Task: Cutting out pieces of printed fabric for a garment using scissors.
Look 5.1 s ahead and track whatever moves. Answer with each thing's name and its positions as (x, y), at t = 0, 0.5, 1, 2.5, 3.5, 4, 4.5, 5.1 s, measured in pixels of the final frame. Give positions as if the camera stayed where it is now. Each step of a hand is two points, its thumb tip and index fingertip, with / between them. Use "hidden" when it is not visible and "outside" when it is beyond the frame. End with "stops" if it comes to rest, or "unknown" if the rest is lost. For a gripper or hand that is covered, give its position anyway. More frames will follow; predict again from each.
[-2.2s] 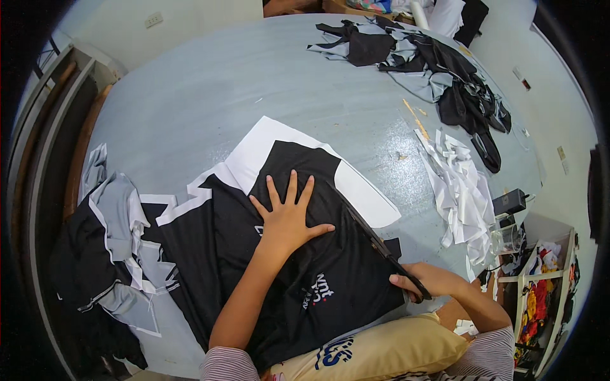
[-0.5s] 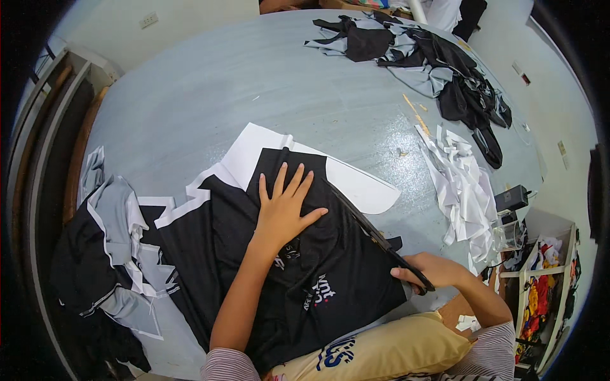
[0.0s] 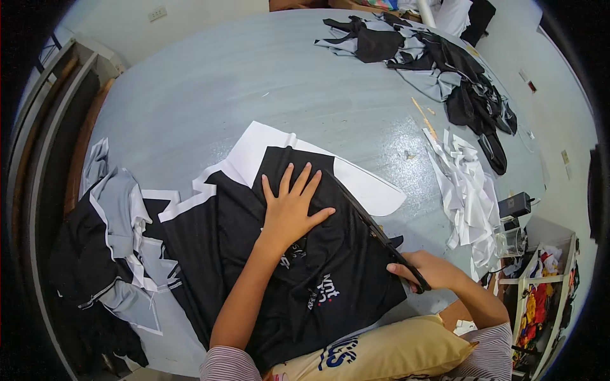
large black tailor's scissors: (385, 242) (383, 241) (380, 234) (374, 225) (396, 248) (438, 234) (451, 229) (441, 233)
black printed jersey fabric panel: (281, 257) (280, 258) (274, 256) hidden (271, 260) (270, 265) (282, 286) (278, 259)
curved white fabric offcut: hidden hidden hidden (367, 170) (367, 170) (411, 184) (421, 193) (421, 193)
left hand: (332, 212)/(317, 173) (338, 212)/(319, 176) (320, 199)/(307, 169) unknown
right hand: (388, 266)/(404, 279) (387, 268)/(404, 282) (385, 262)/(404, 279) (378, 250)/(396, 269) (401, 289)/(417, 290) (426, 275)/(430, 277) (450, 257)/(444, 264) (436, 260)/(437, 266)

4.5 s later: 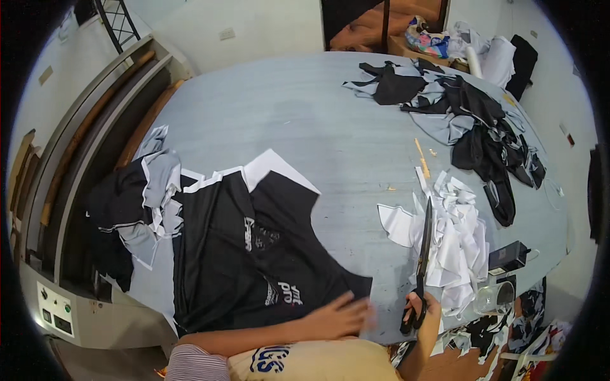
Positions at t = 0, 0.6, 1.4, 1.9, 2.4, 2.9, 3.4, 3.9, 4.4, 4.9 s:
large black tailor's scissors: (422, 267) (412, 269) (394, 272) (386, 319) (375, 299) (374, 289) (373, 282) (370, 278) (370, 278) (375, 286)
black printed jersey fabric panel: (250, 262) (262, 249) (255, 253) (255, 249) (257, 247) stops
left hand: (353, 337)/(372, 315) (339, 187)/(335, 169) (287, 241)/(289, 215) (336, 241)/(333, 214) (339, 241)/(332, 214) (341, 243)/(329, 214) stops
right hand: (413, 293)/(409, 301) (400, 295)/(401, 302) (384, 307)/(395, 307) (388, 359)/(390, 353) (375, 333)/(381, 339) (370, 322)/(380, 331) (368, 320)/(378, 326) (363, 315)/(376, 325) (363, 312)/(377, 325) (366, 321)/(383, 329)

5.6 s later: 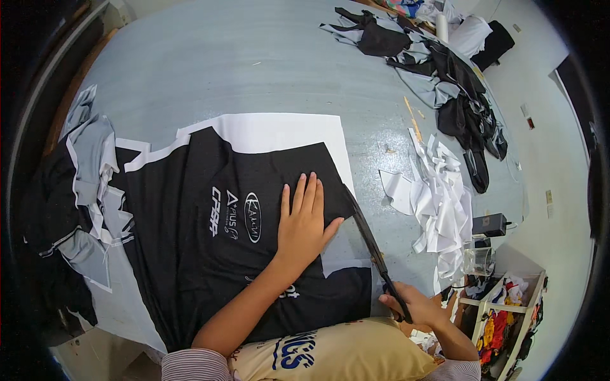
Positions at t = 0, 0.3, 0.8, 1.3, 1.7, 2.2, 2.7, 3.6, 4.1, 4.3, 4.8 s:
large black tailor's scissors: (378, 261) (379, 261) (374, 244) (372, 238) (367, 228) (366, 223) (364, 219) (361, 205) (359, 201) (359, 198) (356, 195)
right hand: (379, 298)/(391, 302) (380, 298)/(392, 304) (375, 279)/(385, 288) (375, 270)/(382, 281) (369, 261)/(379, 275) (370, 256)/(378, 270) (364, 250)/(379, 265) (364, 234)/(378, 250) (361, 227)/(374, 243) (363, 223)/(375, 242) (359, 223)/(369, 239)

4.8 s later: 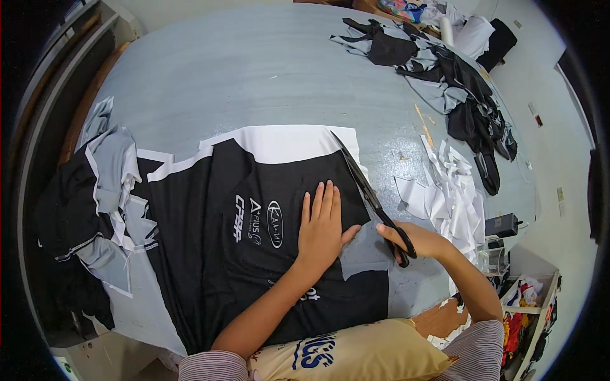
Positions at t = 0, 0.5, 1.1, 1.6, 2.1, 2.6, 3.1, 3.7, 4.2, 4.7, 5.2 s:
large black tailor's scissors: (373, 202) (372, 201) (396, 209) (396, 246) (411, 249) (419, 255) (412, 299) (410, 288) (408, 281) (403, 290) (395, 293)
black printed jersey fabric panel: (254, 242) (254, 242) (264, 241) (262, 197) (273, 156) (251, 161) (269, 170) (261, 172) (259, 177) (257, 181) (256, 182)
right hand: (376, 227)/(386, 243) (376, 224)/(387, 243) (396, 227)/(398, 246) (395, 282)/(391, 294) (400, 279)/(397, 287) (404, 290)/(404, 295) (417, 335)/(418, 332) (424, 320)/(423, 317) (422, 312)/(426, 307) (420, 323)/(424, 317) (412, 329)/(418, 319)

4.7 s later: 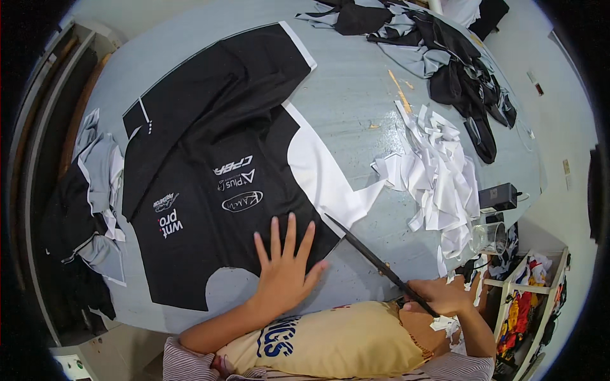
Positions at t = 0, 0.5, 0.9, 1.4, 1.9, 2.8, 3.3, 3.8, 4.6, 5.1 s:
large black tailor's scissors: (385, 271) (377, 273) (378, 272) (379, 273) (381, 275) (366, 263) (368, 265) (370, 266) (348, 248) (349, 247)
black printed jersey fabric panel: (219, 166) (219, 166) (219, 169) (218, 168) (218, 170) (215, 175) hidden hidden hidden (213, 178)
left hand: (325, 267)/(308, 226) (335, 249)/(301, 195) (336, 249)/(301, 196) (335, 249)/(300, 196) stops
right hand: (403, 308)/(411, 300) (395, 313)/(405, 302) (393, 313)/(407, 303) (393, 311)/(406, 308) (393, 312)/(410, 306) (371, 300)/(388, 297) (373, 300)/(387, 300) (376, 303)/(390, 301) (350, 283)/(370, 290) (351, 284)/(369, 289)

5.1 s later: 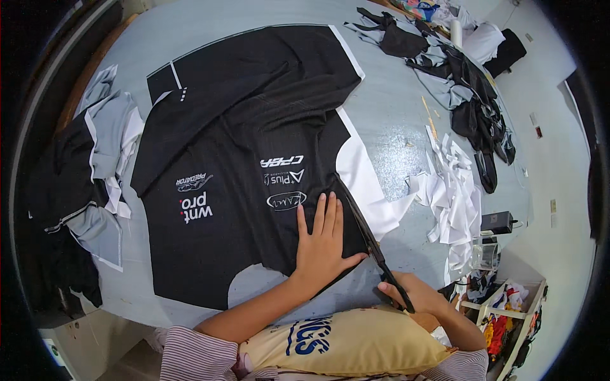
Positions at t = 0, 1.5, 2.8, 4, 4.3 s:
large black tailor's scissors: (376, 251) (389, 265) (379, 264) stops
black printed jersey fabric panel: (248, 164) (257, 161) (259, 171) stops
left hand: (362, 255)/(336, 204) (338, 205)/(338, 165) (345, 241)/(342, 180) stops
right hand: (378, 285)/(388, 292) (395, 299)/(404, 302) (394, 303)/(392, 306) (390, 294)/(395, 306) (388, 295)/(393, 303)

